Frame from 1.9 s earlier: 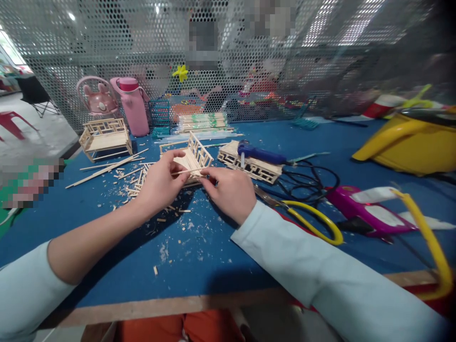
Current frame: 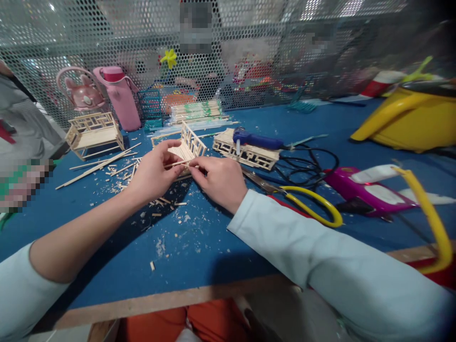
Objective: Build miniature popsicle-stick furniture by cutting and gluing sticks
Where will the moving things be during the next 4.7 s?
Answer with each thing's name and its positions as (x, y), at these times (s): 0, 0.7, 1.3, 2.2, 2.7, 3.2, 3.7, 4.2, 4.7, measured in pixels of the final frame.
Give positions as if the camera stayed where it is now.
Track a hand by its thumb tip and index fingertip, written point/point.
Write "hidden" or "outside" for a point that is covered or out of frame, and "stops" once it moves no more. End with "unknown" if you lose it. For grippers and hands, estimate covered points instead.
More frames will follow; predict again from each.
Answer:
miniature wooden stick bench: (185, 150) (178, 152) (170, 159) stops
short wooden stick piece: (187, 165) (187, 168) hidden hidden hidden hidden (207, 244) (159, 178) (166, 188)
blue-handled cutting pliers: hidden hidden (232, 193) (232, 193) (228, 178) (244, 144) hidden (179, 203) (171, 207)
scissors with red and yellow handles: (289, 198) (289, 198) (289, 198) (275, 199) (272, 202) (267, 207) stops
left hand: (201, 169)/(199, 149) (192, 168)/(191, 146) (219, 228)/(214, 238) (225, 260)/(219, 264) (225, 253)/(222, 255) (222, 227)/(226, 232) (223, 236)/(222, 256) (177, 178)/(188, 183) (183, 184)/(193, 200)
right hand: (206, 170)/(205, 171) (210, 174)/(208, 176) (226, 230)/(217, 228) (304, 200)/(290, 200) (258, 192)/(262, 192) (307, 165)/(303, 170) (220, 227)/(206, 178) (233, 219)/(205, 176) (229, 224)/(198, 182)

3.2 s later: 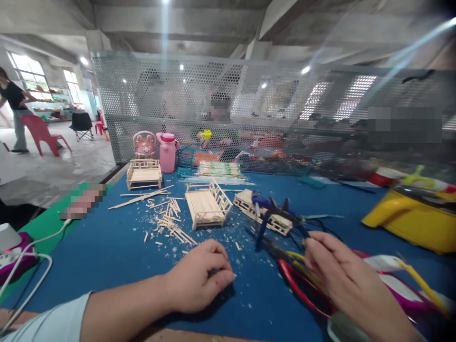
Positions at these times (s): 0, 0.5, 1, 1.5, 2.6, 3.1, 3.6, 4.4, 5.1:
short wooden stick piece: hidden (240, 284) (203, 219) (209, 228) (206, 225) (200, 223) (212, 236) (210, 234) (210, 229)
blue-handled cutting pliers: (276, 219) (256, 228) (230, 243) (224, 245) (225, 246) (244, 272) stops
scissors with red and yellow handles: (292, 266) (292, 266) (292, 266) (292, 266) (292, 266) (292, 266) (277, 262) (336, 282) (233, 274)
left hand: (247, 275)/(249, 282) (255, 279)/(251, 300) (218, 223)/(223, 228) (224, 229)/(227, 244) (224, 233)/(225, 247) (215, 228)/(214, 244) (225, 239)/(222, 259) (225, 239)/(222, 258) (223, 236)/(222, 256)
right hand: (316, 238)/(314, 241) (256, 269)/(244, 230) (254, 271)/(235, 226) (251, 276)/(229, 229) (245, 264)/(231, 233) (272, 290)/(266, 263) (308, 279)/(289, 251) (377, 307)/(351, 268) (250, 290)/(233, 257)

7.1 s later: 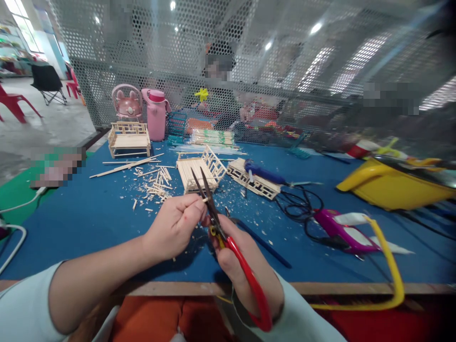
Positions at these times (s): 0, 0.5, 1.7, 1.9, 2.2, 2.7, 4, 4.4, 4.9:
miniature wooden stick bench: (199, 171) (199, 171) (199, 171) (199, 171) (199, 171) (199, 171) (199, 171) (210, 167) (210, 166)
short wooden stick piece: (204, 199) (203, 203) (218, 224) (221, 231) (220, 220) hidden (217, 184) (207, 182) (209, 181)
scissors with red and yellow handles: (224, 237) (227, 240) (280, 237) (258, 230) (254, 224) (293, 242) (298, 222) stops
left hand: (219, 201)/(215, 226) (217, 204)/(210, 226) (235, 228)/(224, 244) (236, 236)/(226, 250) (237, 226)/(244, 224) (224, 204)/(219, 224) (231, 189)/(217, 203) (217, 188)/(224, 165) (223, 185)/(221, 168)
right hand: (234, 252)/(212, 223) (225, 243)/(223, 242) (259, 233)/(262, 222) (238, 230)/(246, 215) (244, 217)/(247, 206) (293, 247)/(298, 226) (231, 193)/(226, 194) (224, 186)/(222, 186) (223, 185)/(220, 185)

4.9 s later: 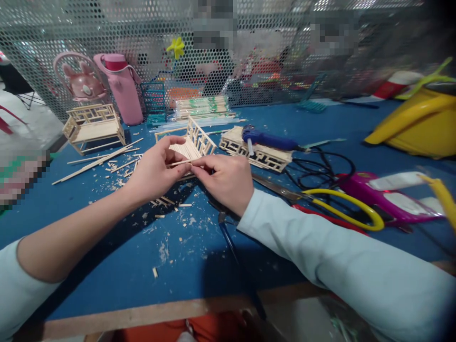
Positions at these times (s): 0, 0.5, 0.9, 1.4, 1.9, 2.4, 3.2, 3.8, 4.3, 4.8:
miniature wooden stick bench: (190, 147) (189, 146) (190, 146) (191, 146) (190, 146) (188, 148) (189, 150) (180, 164) (182, 174) (177, 175)
short wooden stick piece: (190, 167) (192, 166) (191, 164) (192, 163) (202, 165) hidden hidden hidden hidden hidden
left hand: (207, 168)/(203, 147) (204, 167)/(200, 147) (203, 167)/(200, 146) (202, 169)/(204, 144) (201, 169)/(205, 143) (203, 169)/(205, 138) (201, 168)/(198, 133) (195, 160)/(186, 128) (202, 173)/(191, 140) (174, 130)/(187, 131)
right hand: (208, 168)/(206, 169) (211, 173)/(208, 168) (211, 171)/(206, 166) (211, 171)/(206, 167) (220, 171)/(214, 166) (214, 165)/(199, 136) (256, 253)/(234, 226) (237, 160)/(226, 151) (211, 176)/(205, 171) (206, 159)/(200, 162)

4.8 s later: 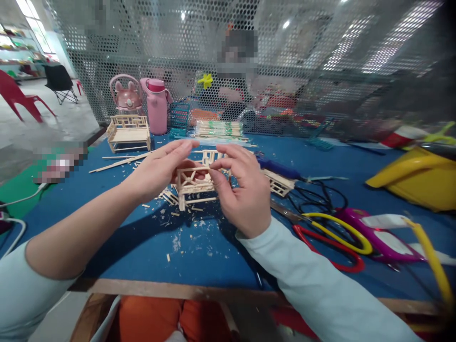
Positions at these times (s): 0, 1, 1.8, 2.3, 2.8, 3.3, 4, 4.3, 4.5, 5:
miniature wooden stick bench: (201, 181) (204, 181) (203, 181) (206, 162) (191, 173) (199, 179) (203, 183) (204, 183) (198, 180) (194, 179)
short wooden stick piece: hidden hidden hidden hidden (220, 183) (217, 177) (215, 182) (220, 184) (222, 191) (247, 179)
left hand: (211, 147)/(216, 148) (222, 197)/(227, 185) (217, 188)/(224, 167) (201, 167)/(191, 170) (212, 170)/(198, 181) (222, 189)/(196, 191) (224, 195)/(199, 194) (223, 197)/(198, 196) (214, 191)/(193, 188) (214, 149)/(204, 155)
right hand: (230, 172)/(225, 173) (245, 174)/(243, 174) (242, 146)/(242, 158) (252, 155)/(245, 162) (240, 180)/(232, 185) (231, 175)/(239, 177) (232, 181)/(238, 164) (239, 182)/(238, 164) (240, 187)/(239, 166) (261, 171)/(273, 165)

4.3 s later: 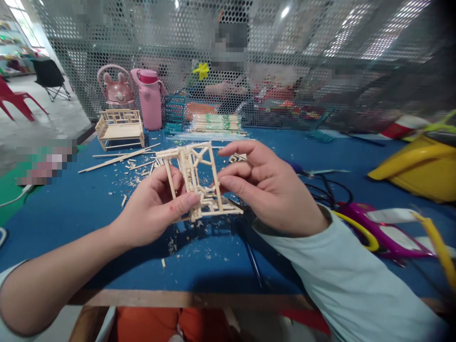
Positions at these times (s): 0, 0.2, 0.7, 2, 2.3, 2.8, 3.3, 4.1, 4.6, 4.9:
miniature wooden stick bench: (197, 181) (191, 179) (187, 177) (157, 169) (219, 179) (223, 172) (228, 181) stops
short wooden stick piece: (216, 182) (218, 190) (245, 176) (244, 201) (262, 174) (238, 169) (234, 170) (233, 169) (230, 174) hidden
left hand: (219, 197)/(192, 196) (209, 191)/(185, 188) (209, 144)/(198, 151) (172, 133)/(174, 141) (230, 159)/(230, 166) (223, 140)/(221, 153) (223, 164)/(234, 179) (233, 172)/(235, 188) (239, 178)/(232, 191) (238, 178)/(233, 192)
right hand: (236, 180)/(235, 160) (238, 185)/(236, 162) (260, 166)/(274, 159) (254, 196)/(257, 195) (276, 167)/(293, 162) (259, 169)/(263, 158) (258, 168)/(257, 157) (252, 164)/(248, 160) (260, 171)/(254, 163) (256, 171)/(255, 169)

